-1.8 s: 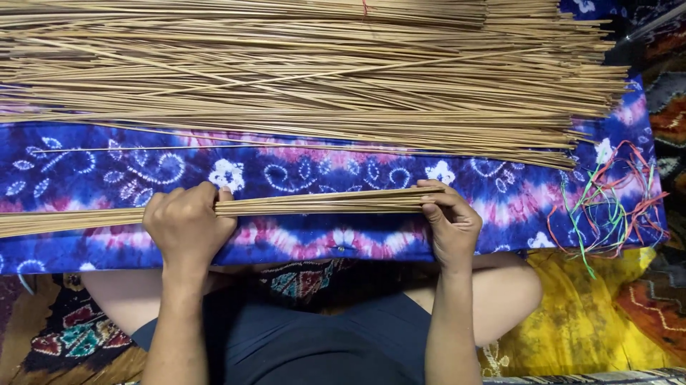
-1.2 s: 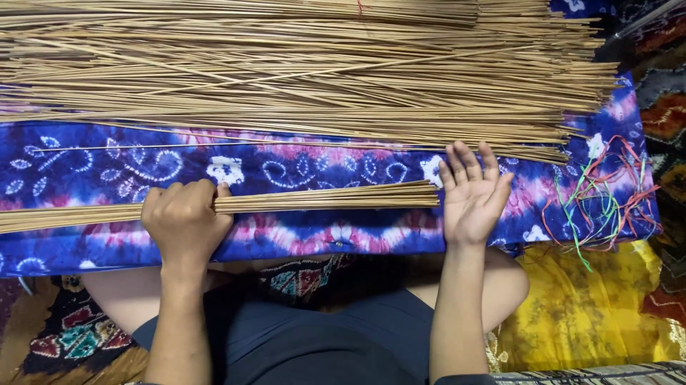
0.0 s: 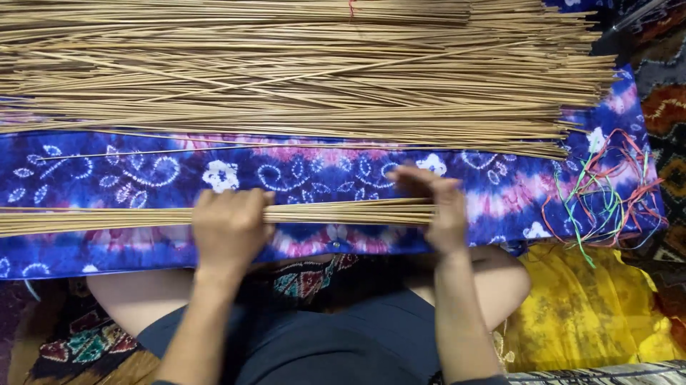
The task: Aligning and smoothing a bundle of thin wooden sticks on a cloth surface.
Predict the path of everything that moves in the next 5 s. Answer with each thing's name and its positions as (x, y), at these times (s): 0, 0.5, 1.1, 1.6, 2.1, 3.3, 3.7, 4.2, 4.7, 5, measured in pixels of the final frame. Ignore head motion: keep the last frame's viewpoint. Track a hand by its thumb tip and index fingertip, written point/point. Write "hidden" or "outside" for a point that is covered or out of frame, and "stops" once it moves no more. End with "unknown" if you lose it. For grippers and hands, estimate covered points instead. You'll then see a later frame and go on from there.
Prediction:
bundle of thin wooden sticks: (214, 216) (219, 219) (228, 230) (245, 238) (214, 226) (203, 218) (197, 222) stops
single thin wooden stick: (287, 147) (287, 147) (287, 147) (287, 147) (287, 147) (287, 147) (287, 147) (295, 164) (261, 168) (313, 194)
left hand: (267, 193)/(257, 210) (299, 195)/(291, 208) (266, 232)/(253, 230) (245, 211)/(231, 237) (228, 196)/(221, 225) (270, 225)/(248, 208) (272, 197)/(255, 179) (273, 162)/(264, 160) (221, 176)/(221, 174) (255, 216)/(256, 219)
right hand: (459, 178)/(401, 168) (490, 172)/(485, 165) (507, 187)/(510, 176) (549, 192)/(492, 148) (419, 187)/(392, 190) (391, 226)/(407, 197) (432, 206)/(424, 173) (382, 181)/(378, 161) (401, 171)/(404, 170) (364, 193)/(370, 194)

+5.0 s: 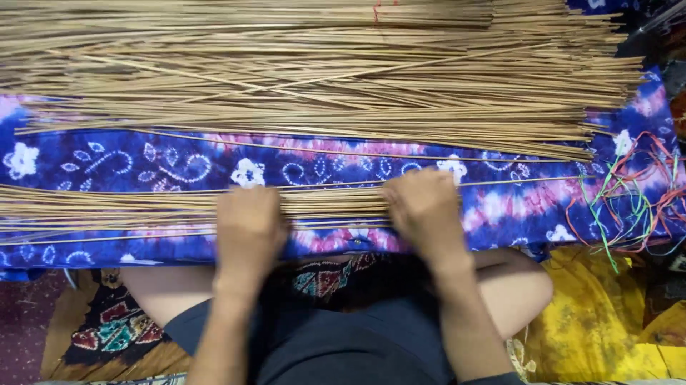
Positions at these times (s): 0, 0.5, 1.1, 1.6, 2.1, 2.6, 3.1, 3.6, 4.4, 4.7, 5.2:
single thin wooden stick: (334, 185) (337, 196) (260, 221) (325, 220) (235, 229) (287, 224) (312, 220) (271, 224) (246, 224) (236, 219) (332, 205)
left hand: (276, 206)/(277, 208) (283, 202)/(279, 210) (309, 212)/(303, 214) (304, 220)/(300, 220) (321, 217)/(312, 219) (317, 216)/(309, 217) (310, 218)/(303, 218) (306, 218)/(296, 219) (274, 209)/(269, 211) (240, 207)/(234, 205) (225, 206)/(214, 206)
right hand: (383, 187)/(389, 188) (384, 195)/(386, 198) (345, 210)/(350, 211) (346, 218)/(343, 215) (357, 213)/(354, 211) (351, 218)/(342, 215) (354, 216)/(350, 213) (364, 213)/(362, 209) (376, 207)/(372, 208) (417, 197)/(416, 197) (432, 198)/(434, 199)

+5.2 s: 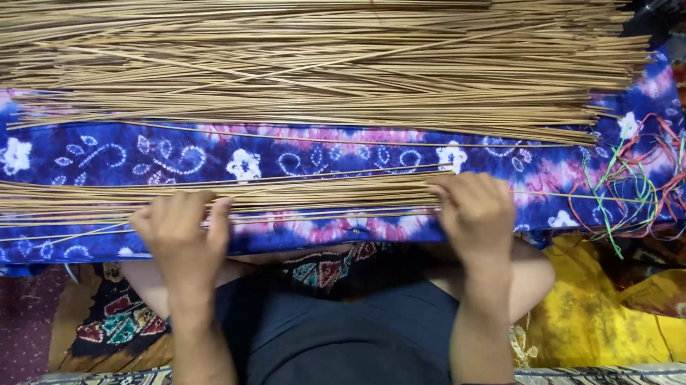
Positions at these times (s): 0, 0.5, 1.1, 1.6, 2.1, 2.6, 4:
single thin wooden stick: (332, 194) (310, 185) (230, 197) (244, 194) (258, 189) (238, 191) hidden
left hand: (226, 198)/(214, 198) (178, 196)/(168, 205) (216, 194)/(201, 204) (229, 196)/(204, 208) (205, 184)/(187, 196) (234, 194)/(222, 194) (285, 210)/(267, 192)
right hand: (435, 185)/(436, 186) (434, 183)/(431, 182) (395, 188)/(390, 186) (420, 181)/(412, 181) (405, 176)/(405, 181) (388, 182)/(383, 181) (412, 207)/(417, 188)

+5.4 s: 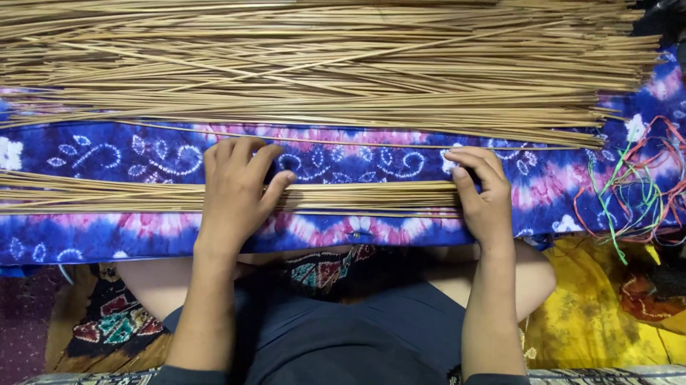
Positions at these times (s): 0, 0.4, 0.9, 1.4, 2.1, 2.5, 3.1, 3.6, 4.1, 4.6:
single thin wooden stick: (348, 144) (302, 151) (322, 155) (249, 185) (325, 203) (258, 197) (299, 198) (278, 204) (233, 211) (295, 195)
left hand: (293, 173)/(281, 151) (286, 158)/(282, 151) (237, 160)/(223, 161) (229, 183)/(212, 187) (305, 207)/(297, 209) (252, 189)/(237, 198) (272, 208)/(276, 202) (215, 205)/(226, 198) (243, 213)/(247, 203) (207, 196)/(196, 195)
right hand: (455, 167)/(444, 155) (438, 161)/(425, 154) (438, 154)/(437, 154) (406, 171)/(409, 170) (344, 200)/(346, 201) (376, 177)/(377, 181) (393, 175)/(385, 182) (400, 184)/(386, 191) (400, 193)/(387, 188) (430, 184)/(423, 183)

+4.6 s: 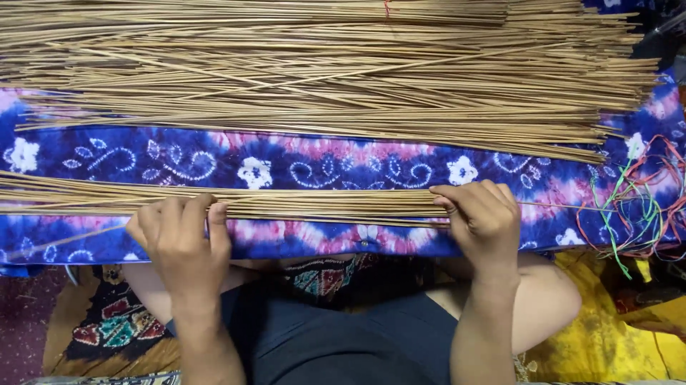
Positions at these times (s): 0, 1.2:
single thin wooden stick: (311, 201) (291, 207)
left hand: (226, 201)/(214, 200) (249, 210)/(234, 208)
right hand: (441, 193)/(434, 192) (400, 197)/(414, 206)

